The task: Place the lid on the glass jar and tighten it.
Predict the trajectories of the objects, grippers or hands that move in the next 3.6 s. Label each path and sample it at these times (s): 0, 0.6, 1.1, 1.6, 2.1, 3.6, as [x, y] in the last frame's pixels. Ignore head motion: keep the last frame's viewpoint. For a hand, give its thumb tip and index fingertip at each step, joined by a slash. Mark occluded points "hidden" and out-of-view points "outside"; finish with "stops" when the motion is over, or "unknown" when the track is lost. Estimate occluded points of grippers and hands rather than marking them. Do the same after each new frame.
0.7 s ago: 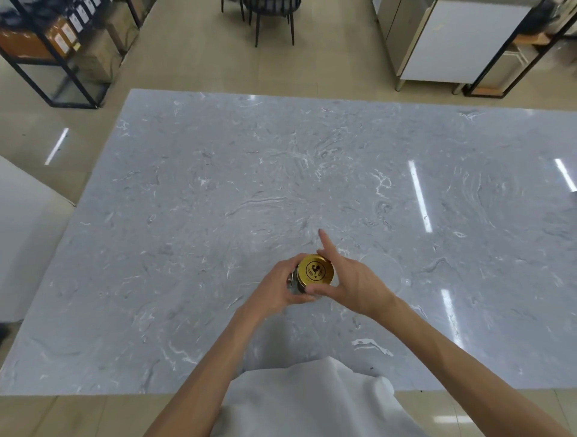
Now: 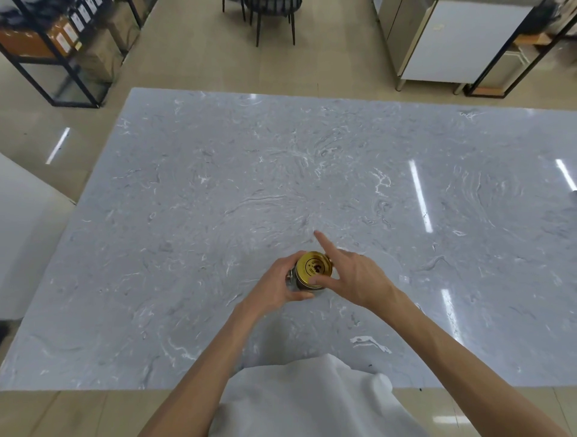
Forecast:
gold metal jar lid: [314, 269] [301, 274] [296, 272] [295, 277] [291, 246] [297, 211]
glass jar with handle: [301, 278] [289, 278] [285, 275] [283, 279] [287, 260] [299, 225]
left hand: [325, 292]/[319, 253] [303, 292]/[315, 265] [298, 285]/[293, 278] [297, 290]/[298, 276] [310, 279]/[281, 248] [299, 242]/[291, 203]
right hand: [310, 279]/[318, 228] [282, 279]/[286, 268] [283, 269]/[282, 260] [284, 267]/[280, 260] [282, 263]/[312, 223] [357, 239]/[377, 190]

